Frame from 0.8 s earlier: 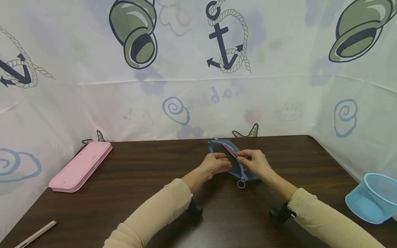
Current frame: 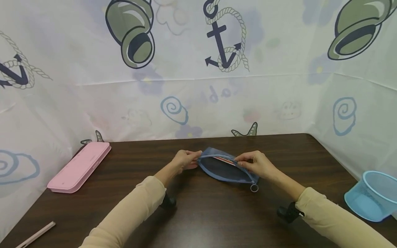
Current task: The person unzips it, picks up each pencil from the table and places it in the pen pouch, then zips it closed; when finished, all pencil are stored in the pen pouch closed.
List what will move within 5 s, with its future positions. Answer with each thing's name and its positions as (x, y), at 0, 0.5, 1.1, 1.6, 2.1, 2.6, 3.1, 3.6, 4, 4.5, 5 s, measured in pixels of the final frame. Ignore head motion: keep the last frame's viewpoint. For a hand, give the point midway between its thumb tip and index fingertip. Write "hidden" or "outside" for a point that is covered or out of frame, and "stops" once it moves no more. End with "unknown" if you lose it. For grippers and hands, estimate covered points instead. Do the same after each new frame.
left hand: (195, 154) (194, 160) (192, 163) (191, 164) (183, 158) (230, 181) (248, 188) (247, 182) (235, 178) (214, 174) (193, 173)
right hand: (232, 162) (241, 164) (253, 176) (252, 172) (248, 170) (248, 171) (248, 170) (248, 170) (247, 168) (248, 166) (250, 166)

